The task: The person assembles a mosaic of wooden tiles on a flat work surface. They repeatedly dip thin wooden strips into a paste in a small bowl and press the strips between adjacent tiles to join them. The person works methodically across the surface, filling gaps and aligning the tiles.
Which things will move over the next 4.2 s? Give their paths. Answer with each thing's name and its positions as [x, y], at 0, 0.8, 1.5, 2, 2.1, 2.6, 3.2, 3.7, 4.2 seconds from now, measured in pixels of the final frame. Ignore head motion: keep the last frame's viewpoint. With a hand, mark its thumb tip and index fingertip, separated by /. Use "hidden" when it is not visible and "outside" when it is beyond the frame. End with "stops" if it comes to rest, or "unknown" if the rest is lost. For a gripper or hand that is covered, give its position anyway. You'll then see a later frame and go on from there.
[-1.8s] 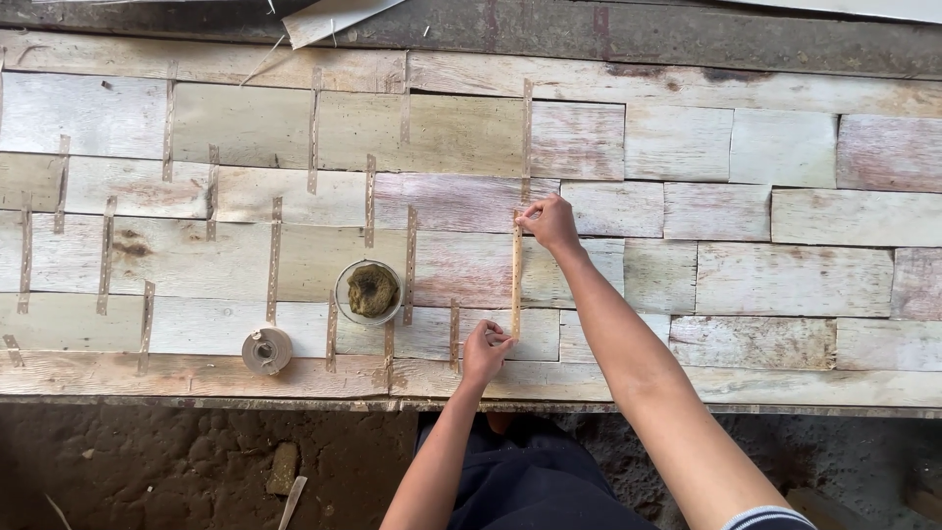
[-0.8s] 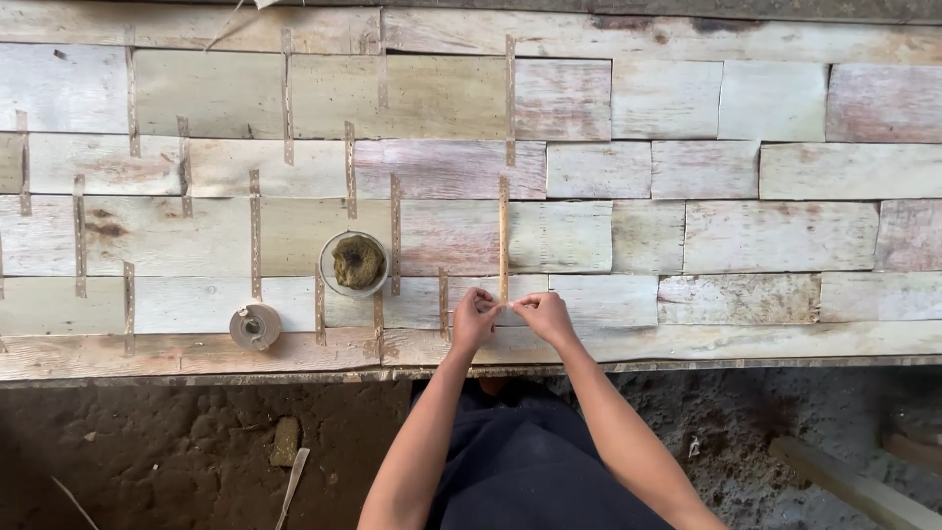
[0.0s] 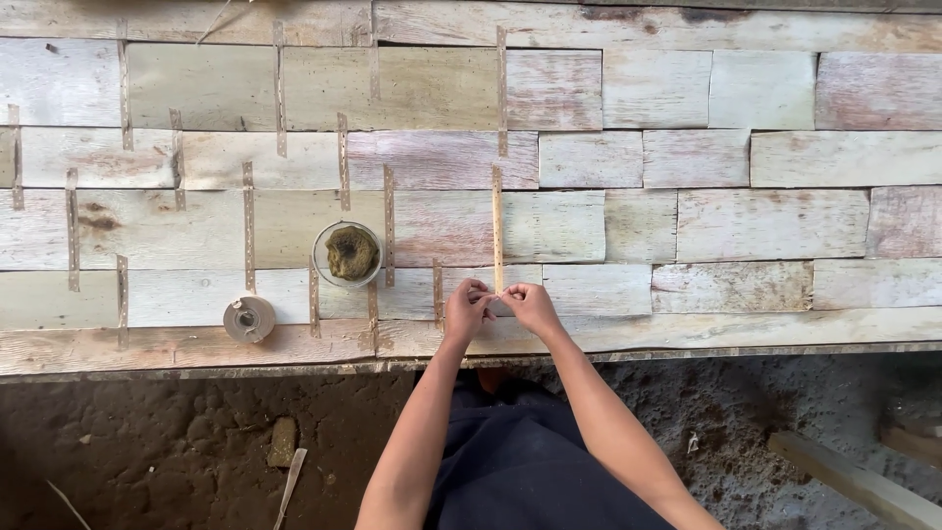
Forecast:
left hand: [494, 296]/[485, 290] [473, 223]/[492, 196] [472, 226]/[494, 199] [471, 229]/[495, 205] [472, 231]/[495, 207] [471, 236]/[495, 214] [473, 236]/[495, 218] [471, 245]/[498, 229] [472, 252]/[499, 235]

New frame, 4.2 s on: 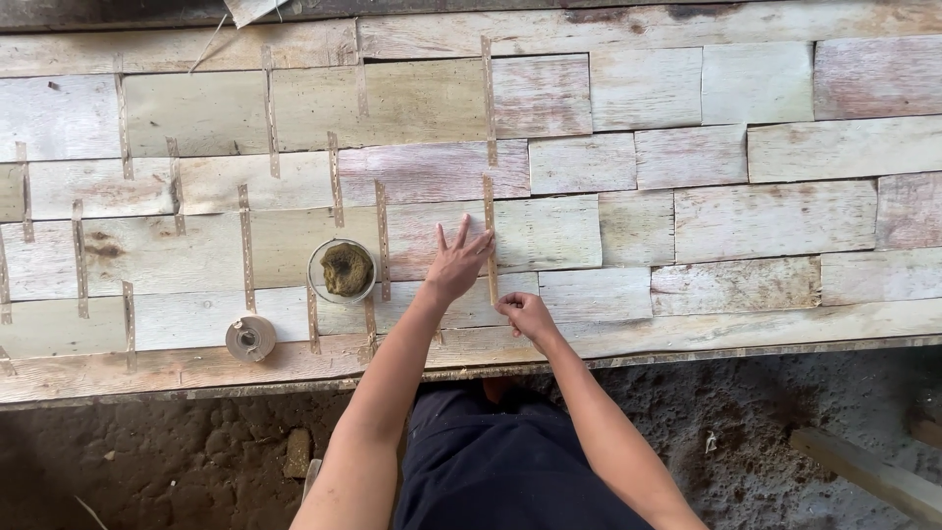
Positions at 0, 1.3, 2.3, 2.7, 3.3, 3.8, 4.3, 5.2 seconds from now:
left hand: [467, 265]/[494, 246] [482, 280]/[494, 262] [485, 299]/[497, 279] [479, 308]/[496, 286] [481, 327]/[495, 303] [487, 332]/[499, 305] [486, 332]/[500, 309] [492, 358]/[496, 345]
right hand: [496, 308]/[497, 305] [496, 308]/[496, 307] [495, 305]/[499, 308] [502, 305]/[501, 308] [499, 309]/[502, 306] [500, 308]/[491, 286] [485, 265]/[483, 236] [494, 299]/[491, 264]

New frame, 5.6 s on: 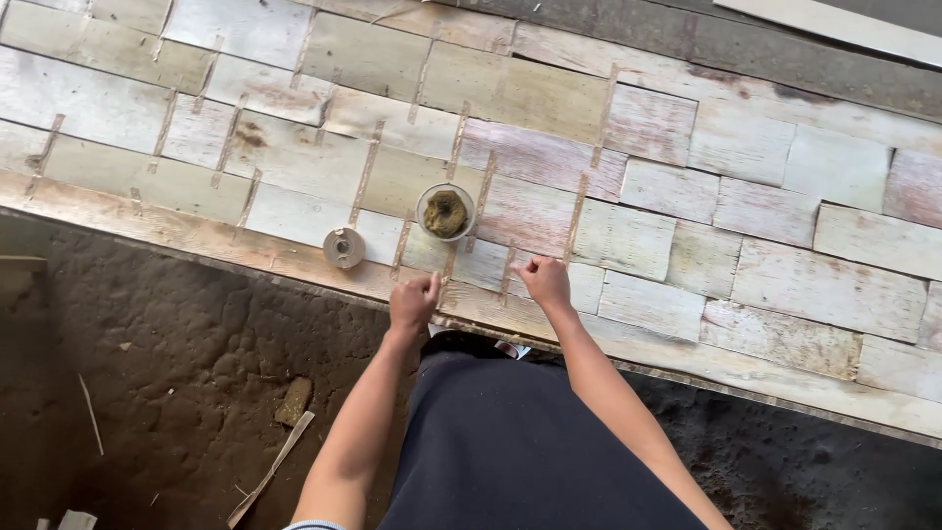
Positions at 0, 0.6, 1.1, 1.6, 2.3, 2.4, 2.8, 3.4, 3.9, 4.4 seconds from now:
roll of brown paper tape: [343, 247] [341, 245] [353, 244] [457, 259] [528, 293] [533, 294] [551, 308] [564, 318] [554, 320] [528, 320]
small bowl with brown sponge: [446, 212] [448, 215] [516, 230] [529, 256] [542, 254] stops
left hand: [443, 276]/[440, 293] [351, 267]/[343, 222] [359, 264]/[358, 224] [466, 277]/[463, 238] [537, 323]/[534, 267] [541, 325]/[539, 269] [561, 338]/[565, 281] [579, 346]/[575, 296] [564, 345]/[564, 303] [537, 343]/[542, 296]
right hand: [514, 268]/[522, 274] [458, 236]/[455, 246] [524, 256]/[518, 261] [546, 273]/[545, 275] [542, 307]/[545, 276] [543, 312]/[549, 281] [572, 311]/[570, 291] [586, 317]/[586, 300] [574, 302]/[580, 279] [546, 302]/[549, 291]

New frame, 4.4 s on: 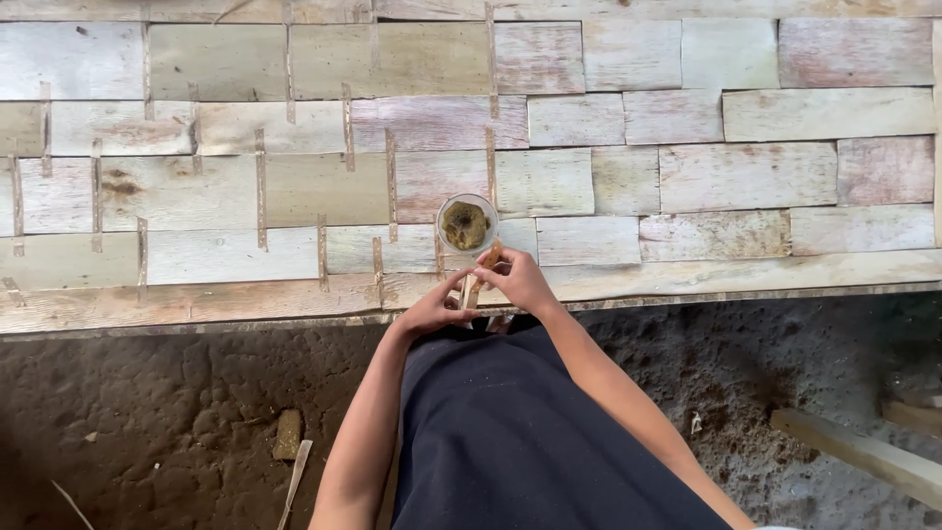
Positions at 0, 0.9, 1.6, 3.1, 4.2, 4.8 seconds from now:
roll of brown paper tape: [468, 294] [444, 283] [445, 278] [445, 267] [380, 249] [374, 247]
short strip of brown tape: [489, 261] [477, 258] [477, 248] [475, 223] [444, 192] [451, 214]
left hand: [478, 316]/[474, 267] [457, 292]/[462, 261] [459, 280]/[457, 255] [447, 259]/[469, 248] [401, 256]/[376, 213] [466, 269]/[471, 230]
right hand: [473, 273]/[475, 261] [454, 281]/[454, 276] [457, 276]/[454, 266] [442, 260]/[445, 247] [458, 208]/[456, 201] [481, 223]/[479, 221]

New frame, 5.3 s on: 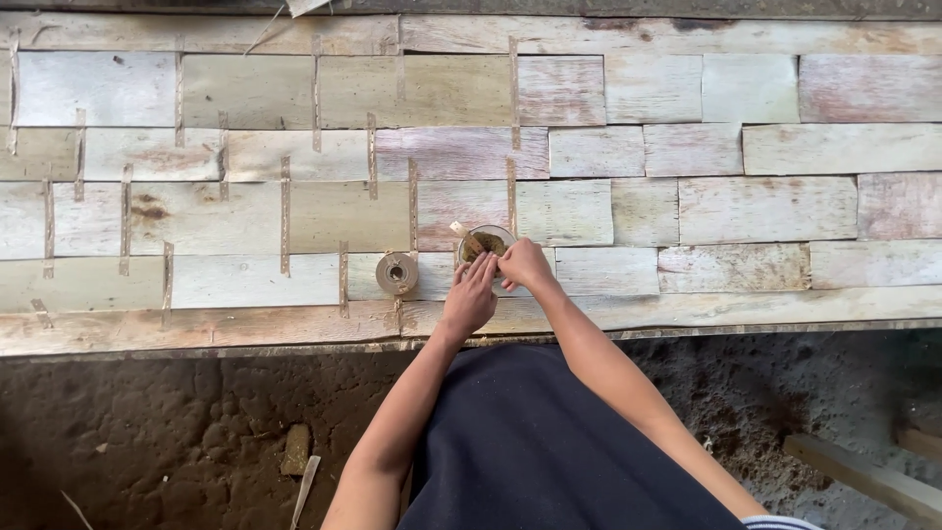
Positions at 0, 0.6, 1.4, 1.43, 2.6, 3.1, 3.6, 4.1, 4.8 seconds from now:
small bowl with brown sponge: [486, 250] [486, 250] [486, 250] [486, 250] [486, 250] [472, 231] [456, 229] stops
short strip of brown tape: [475, 243] [473, 245] [468, 247] [468, 247] [518, 274] [572, 256] [570, 234] [566, 259] [566, 264]
left hand: [489, 296]/[496, 258] [488, 297]/[497, 262] [477, 295]/[495, 260] [475, 294]/[494, 260] [473, 292]/[497, 260] [474, 261]/[478, 261] [513, 269]/[521, 255] [525, 260]/[548, 238] [528, 263]/[555, 240]
right hand: [499, 262]/[499, 270] [507, 262]/[499, 270] [501, 264]/[498, 273] [501, 264]/[498, 273] [536, 277]/[532, 283] [581, 255]/[575, 254] [572, 263]/[564, 261] [566, 294]/[558, 291] [562, 300]/[556, 296]

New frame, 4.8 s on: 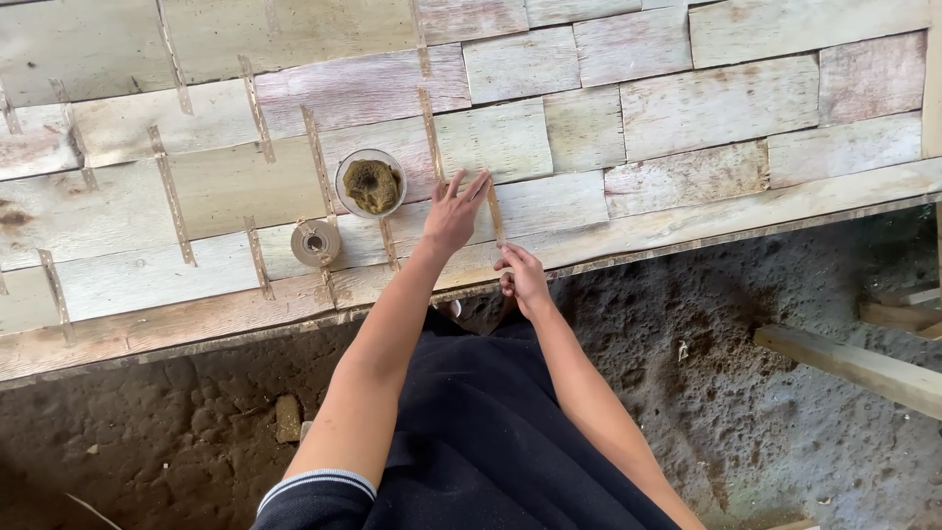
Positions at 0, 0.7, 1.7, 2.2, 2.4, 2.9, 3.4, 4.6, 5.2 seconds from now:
roll of brown paper tape: [315, 243] [315, 243] [315, 243] [315, 243] [315, 243] [315, 243] [315, 243] [363, 261] [372, 267]
left hand: [462, 212]/[489, 182] [462, 215]/[490, 184] [465, 236]/[495, 207] [481, 264]/[502, 239] [489, 271]/[503, 247] [489, 275]/[505, 249] [391, 265]/[394, 271] [384, 297]/[360, 231] [381, 290]/[373, 243]
right hand: [503, 248]/[499, 244] [506, 250]/[499, 251] [515, 226]/[506, 205] [514, 228]/[504, 206] [516, 225]/[506, 204] [495, 223]/[481, 187] [466, 213]/[467, 211] [364, 275]/[366, 247] [374, 241]/[388, 237]

